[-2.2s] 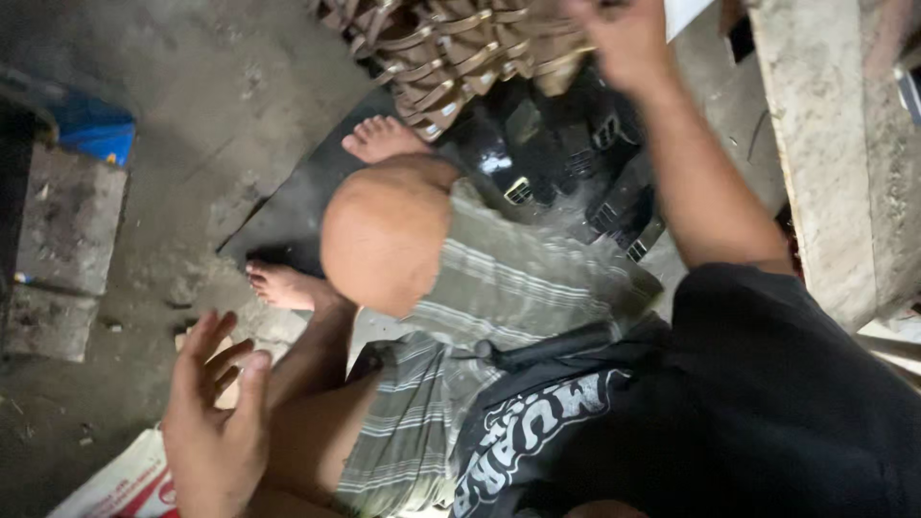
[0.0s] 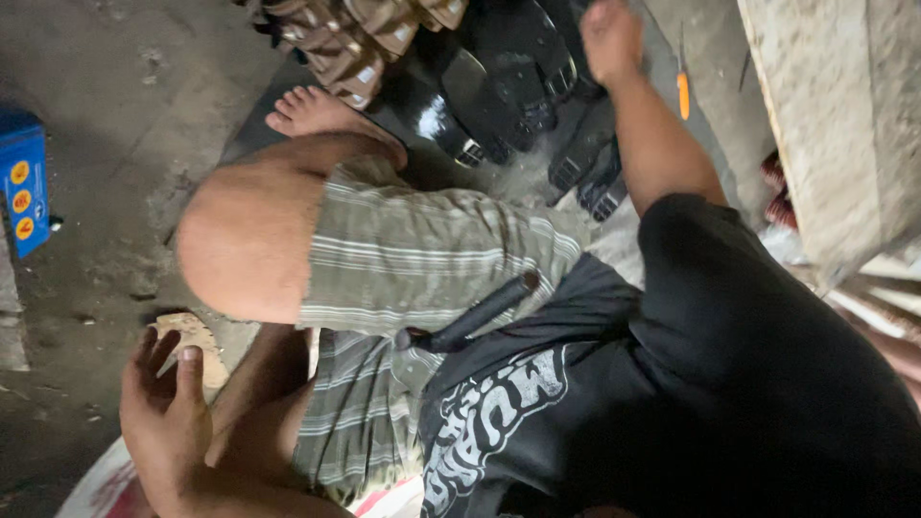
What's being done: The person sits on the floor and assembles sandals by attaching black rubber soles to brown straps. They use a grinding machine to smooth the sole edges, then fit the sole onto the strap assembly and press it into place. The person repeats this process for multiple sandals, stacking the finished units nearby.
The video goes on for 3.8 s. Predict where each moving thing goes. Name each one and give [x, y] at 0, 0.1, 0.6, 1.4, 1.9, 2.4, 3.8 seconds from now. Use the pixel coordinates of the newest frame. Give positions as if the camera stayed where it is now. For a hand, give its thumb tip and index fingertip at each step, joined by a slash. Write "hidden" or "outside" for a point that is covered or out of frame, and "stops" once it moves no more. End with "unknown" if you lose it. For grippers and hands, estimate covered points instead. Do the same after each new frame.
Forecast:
stack of black rubber soles: [593, 165] [593, 165] [611, 170] [673, 190] [504, 127] outside outside
black-handled hammer: [468, 317] [468, 317] [468, 317] [493, 312] stops
left hand: [189, 353]/[150, 332] [176, 359]/[140, 338] [433, 356]/[411, 342] [484, 338]/[448, 312] [380, 496]/outside [304, 459]/[206, 507] [305, 447]/[235, 490]
right hand: [574, 11]/[580, 11] [575, 117]/[577, 117] [601, 198]/[599, 196] [630, 175]/[628, 189] [556, 178]/[570, 102] [372, 388]/[219, 440] [232, 473]/[212, 443]

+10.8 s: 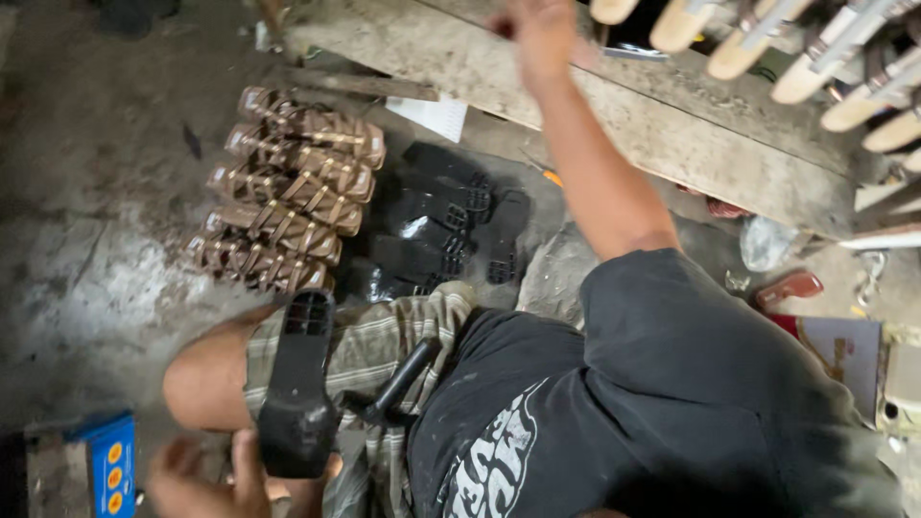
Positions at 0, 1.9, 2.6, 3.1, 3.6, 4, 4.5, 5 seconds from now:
black rubber sole: [299, 381] [299, 381] [299, 381] [299, 381] [299, 381] [347, 345] [380, 215] [401, 437]
brown strapped sandal upper: hidden hidden hidden outside [258, 515] [334, 510] outside outside
left hand: [256, 431]/[189, 436] [75, 453]/[50, 444] [79, 462]/[45, 454] outside outside outside outside outside

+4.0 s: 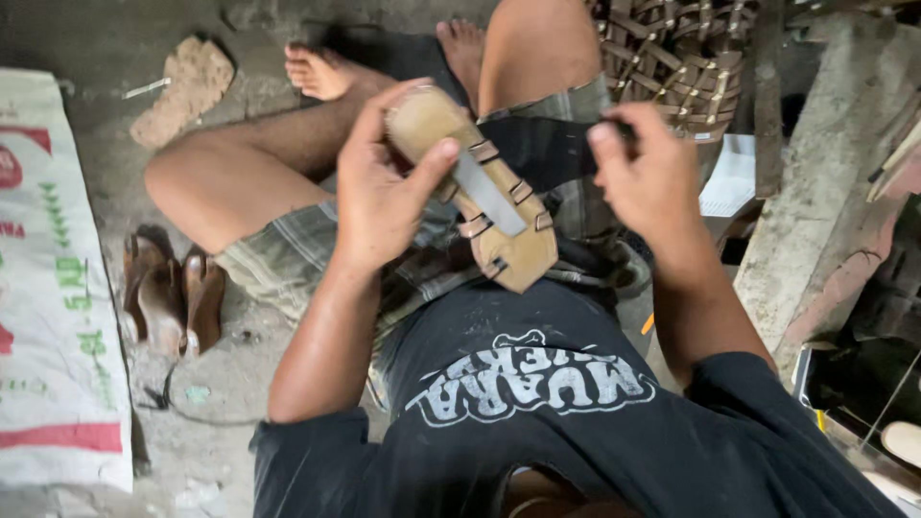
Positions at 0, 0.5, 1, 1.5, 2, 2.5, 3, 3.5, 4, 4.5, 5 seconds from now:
black rubber sole: [547, 150] [758, 183] [530, 232] [516, 227] [512, 231] [507, 242] [464, 184] [566, 183] [565, 169] [552, 219] [535, 222]
brown strapped sandal upper: [475, 187] [463, 189] [435, 197] [450, 219] [454, 218] [471, 228] [435, 122] [523, 149] [521, 142] [525, 185] [519, 185]
left hand: [449, 144]/[424, 89] [433, 139]/[426, 89] [389, 188]/[425, 112] [405, 203]/[435, 125] [470, 205]/[443, 110] [466, 204]/[453, 137] [316, 181]/[295, 123] [518, 249]/[502, 198] [518, 230]/[519, 191] [502, 230]/[511, 181] [502, 233]/[502, 199]
right hand: [609, 132]/[613, 120] [787, 160]/[781, 139] [529, 196]/[527, 159] [524, 192]/[521, 150] [514, 202]/[511, 156] [505, 215]/[496, 159] [559, 239]/[554, 188] [594, 150]/[607, 128] [575, 134]/[600, 106] [554, 209]/[568, 184] [548, 216]/[571, 171]

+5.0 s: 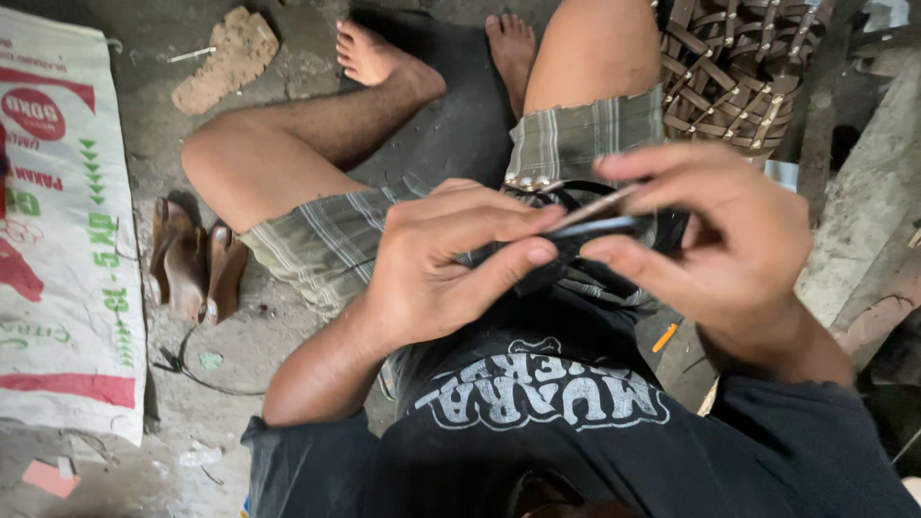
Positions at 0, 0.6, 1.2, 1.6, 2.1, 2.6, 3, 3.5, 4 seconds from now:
black rubber sole: [576, 242] [550, 227] [493, 195] [485, 175] [498, 173] [544, 174] [536, 167] [639, 233] [511, 237]
brown strapped sandal upper: [568, 207] [550, 186] [491, 126] [490, 207] [485, 191] [535, 185] [518, 182] [622, 334] [519, 255]
left hand: [545, 253]/[549, 219] [510, 217]/[513, 196] [442, 118]/[435, 101] [364, 158]/[351, 138] [546, 186]/[538, 172] [549, 189]/[526, 177] [554, 192]/[533, 151] [604, 310]/[605, 255] [500, 278]/[452, 239]
right hand: [596, 243]/[625, 199] [607, 190]/[619, 176] [580, 207]/[599, 144] [564, 188]/[581, 146] [561, 182]/[576, 149] [591, 193]/[590, 155] [598, 186]/[596, 143] [636, 358]/[645, 288] [539, 261]/[538, 209]

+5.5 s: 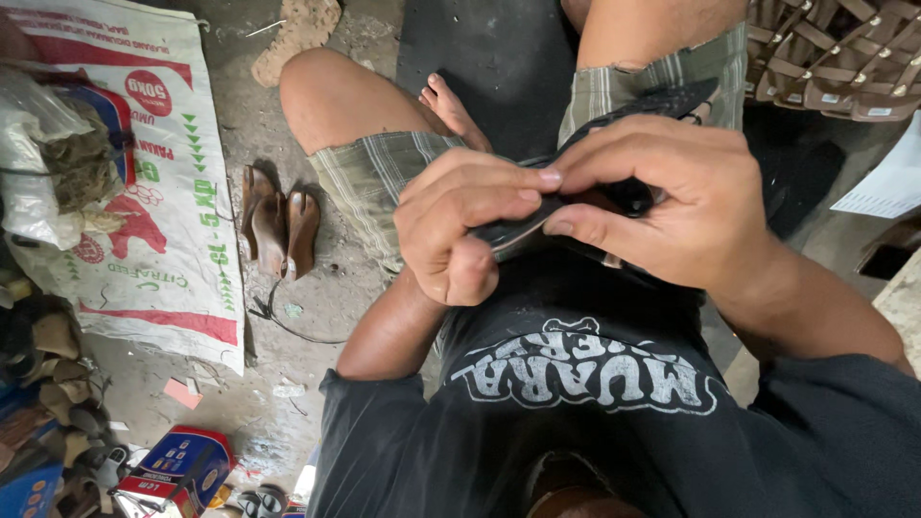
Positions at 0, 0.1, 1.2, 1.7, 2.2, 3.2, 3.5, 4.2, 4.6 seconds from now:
black rubber sole: [576, 165] [568, 178] hidden hidden [528, 179] [557, 224] [557, 224] [540, 212] [556, 215]
brown strapped sandal upper: [561, 206] [575, 202] [543, 94] [515, 142] [502, 187] [530, 217] [534, 226] [511, 219] [526, 224]
black-handled hammer: hidden hidden hidden hidden [592, 220] [642, 290] [653, 291] [648, 252] [662, 246]
left hand: [483, 239]/[525, 196] [477, 243]/[525, 196] [505, 153]/[504, 90] [488, 126]/[504, 97] [527, 194]/[457, 78] [551, 286]/[504, 138] [545, 300]/[508, 149] [530, 254]/[498, 141] [551, 269]/[510, 139]
right hand: [546, 229]/[564, 180] [544, 237]/[564, 179] [586, 166]/[575, 131] [570, 177]/[553, 183] [574, 264]/[562, 196] [584, 288]/[583, 275] [591, 299]/[591, 287] [586, 263]/[584, 247] [581, 276]/[578, 259]

